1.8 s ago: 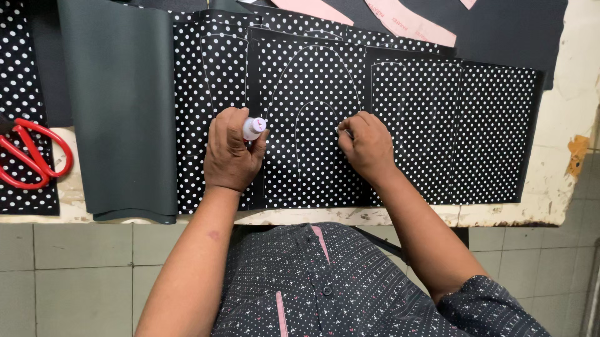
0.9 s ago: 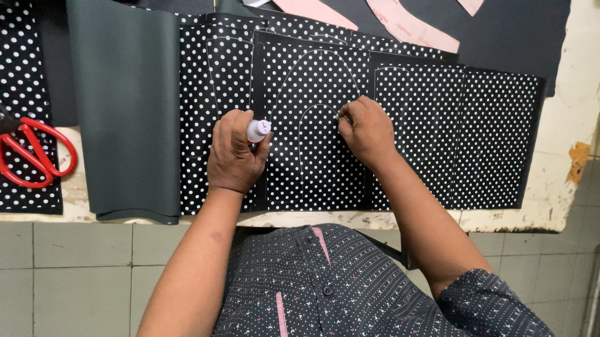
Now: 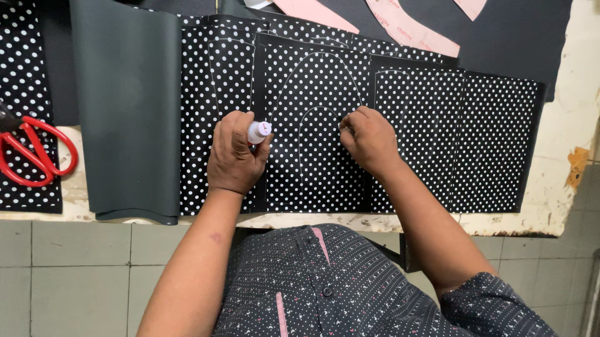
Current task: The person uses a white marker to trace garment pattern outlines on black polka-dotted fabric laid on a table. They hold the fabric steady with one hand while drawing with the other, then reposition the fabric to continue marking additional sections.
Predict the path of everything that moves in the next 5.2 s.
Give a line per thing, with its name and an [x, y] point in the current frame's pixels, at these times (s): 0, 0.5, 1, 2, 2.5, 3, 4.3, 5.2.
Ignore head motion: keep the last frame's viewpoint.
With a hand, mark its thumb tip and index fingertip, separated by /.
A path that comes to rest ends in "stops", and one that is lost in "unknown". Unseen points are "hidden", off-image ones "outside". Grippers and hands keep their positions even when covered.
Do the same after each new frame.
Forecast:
small white wiping wad: [340, 125] [337, 114] [355, 104] [332, 109] [323, 108] [333, 104] [315, 110] [312, 113]
right hand: [343, 128]/[347, 127] [341, 115]/[343, 114] [359, 104]/[362, 102] [337, 110]/[337, 108] [325, 107]/[328, 105] [335, 105]/[336, 102] [315, 109]/[319, 108] [314, 112]/[315, 113]

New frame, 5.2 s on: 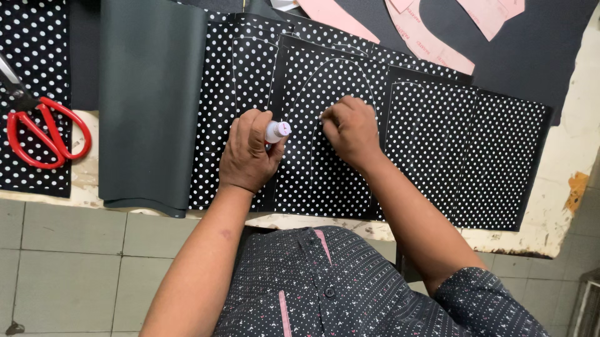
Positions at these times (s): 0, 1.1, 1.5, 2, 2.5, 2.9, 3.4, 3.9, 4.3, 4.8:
small white wiping wad: [322, 117] [314, 134] [312, 145] [317, 135] [311, 153] [311, 161] [312, 157] [311, 170] [311, 169] [311, 180]
right hand: [324, 117]/[324, 118] [319, 137]/[319, 136] [318, 148]/[319, 148] [321, 137]/[321, 135] [314, 155]/[317, 154] [314, 164]/[316, 162] [317, 159]/[317, 158] [315, 173]/[316, 171] [314, 172]/[315, 170] [315, 184]/[316, 183]

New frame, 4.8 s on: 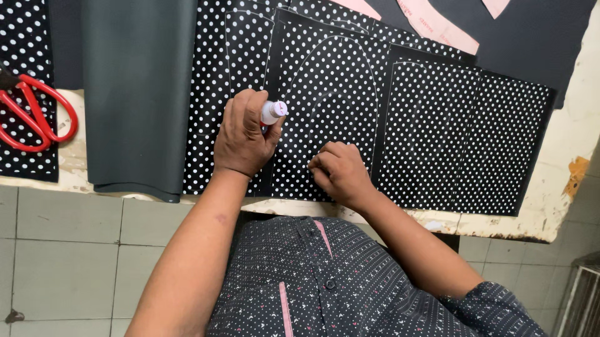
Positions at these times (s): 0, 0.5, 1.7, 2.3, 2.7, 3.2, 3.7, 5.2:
small white bottle with red label: [271, 113] [270, 113] [269, 112] [268, 112] [263, 112] [242, 106] [240, 103] [299, 168]
small white wiping wad: [309, 167] [309, 164] [312, 179] [307, 185] [337, 160] [355, 184] [363, 182] [321, 174]
left hand: [287, 110]/[268, 84] [287, 110]/[268, 84] [284, 110]/[266, 85] [284, 112]/[264, 86] [277, 113]/[258, 86] [260, 104]/[240, 79] [260, 99]/[240, 73] [293, 170]/[311, 161]
right hand: [313, 171]/[314, 170] [312, 168]/[313, 167] [316, 181]/[316, 181] [312, 186]/[314, 186] [342, 161]/[341, 163] [358, 187]/[352, 182] [367, 183]/[364, 182] [325, 177]/[318, 173]

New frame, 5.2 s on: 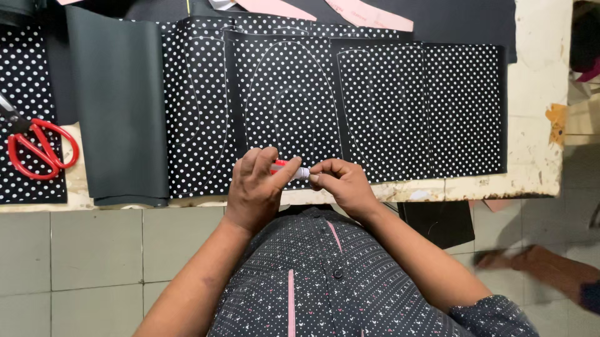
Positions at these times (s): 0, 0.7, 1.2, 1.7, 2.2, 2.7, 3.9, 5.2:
small white bottle with red label: [286, 169] [246, 152] [251, 153] stops
small white wiping wad: [312, 175] [289, 130] [306, 128] [288, 120] [295, 123] [289, 113] [304, 134] [315, 117]
left hand: [282, 173]/[295, 160] [262, 147]/[240, 133] [265, 149]/[245, 134] stops
right hand: [316, 177]/[310, 175] [285, 127]/[287, 125] [305, 125]/[306, 124] [284, 116]/[287, 115] [293, 122]/[297, 122] [286, 108]/[289, 109] [304, 136]/[302, 127] [315, 120]/[314, 118]

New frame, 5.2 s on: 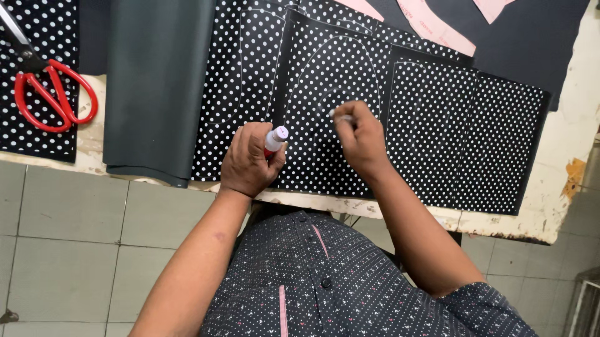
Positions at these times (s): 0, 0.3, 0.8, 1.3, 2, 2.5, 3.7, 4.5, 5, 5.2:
small white wiping wad: [339, 116] [321, 141] [320, 143] [326, 135] [316, 149] [318, 149] [324, 161] [317, 157] [336, 163] [335, 169]
right hand: [339, 119]/[339, 117] [322, 144]/[321, 139] [321, 144]/[321, 141] [328, 137]/[327, 131] [320, 151]/[316, 146] [322, 152]/[322, 148] [327, 165]/[327, 160] [319, 160]/[322, 157] [338, 167]/[341, 168] [338, 167]/[331, 164]

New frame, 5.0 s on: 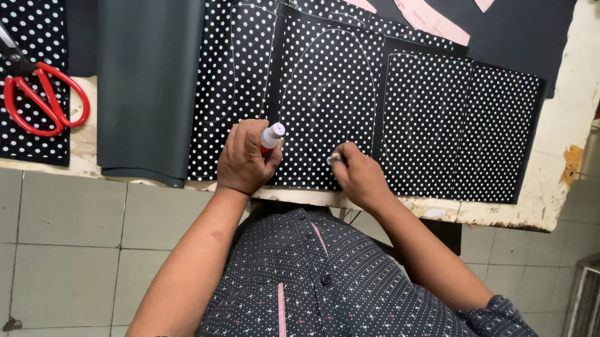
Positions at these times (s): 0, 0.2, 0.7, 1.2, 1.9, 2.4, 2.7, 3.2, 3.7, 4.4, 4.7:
small white bottle with red label: [270, 139] [270, 139] [269, 139] [270, 139] [268, 137] [255, 125] [267, 153] [302, 182] [298, 179] [223, 141] [221, 149]
small white wiping wad: [334, 158] [333, 164] [315, 168] [314, 163] [311, 157] [363, 172] [355, 169] [325, 171] [315, 174] [339, 176] [328, 172]
left hand: [282, 141]/[266, 122] [281, 140]/[266, 123] [280, 140]/[266, 122] [281, 140]/[266, 122] [281, 139]/[266, 119] [271, 131]/[255, 108] [283, 160]/[271, 141] [305, 195]/[303, 170] [296, 190]/[307, 170] [238, 151]/[228, 125] [237, 156]/[226, 134]
right hand: [336, 162]/[339, 163] [336, 162]/[329, 160] [315, 171]/[318, 169] [315, 165]/[319, 163] [312, 158]/[316, 159] [360, 175]/[354, 169] [357, 173]/[352, 168] [330, 177]/[325, 172] [319, 175]/[315, 174] [342, 178]/[342, 175] [328, 174]/[331, 174]

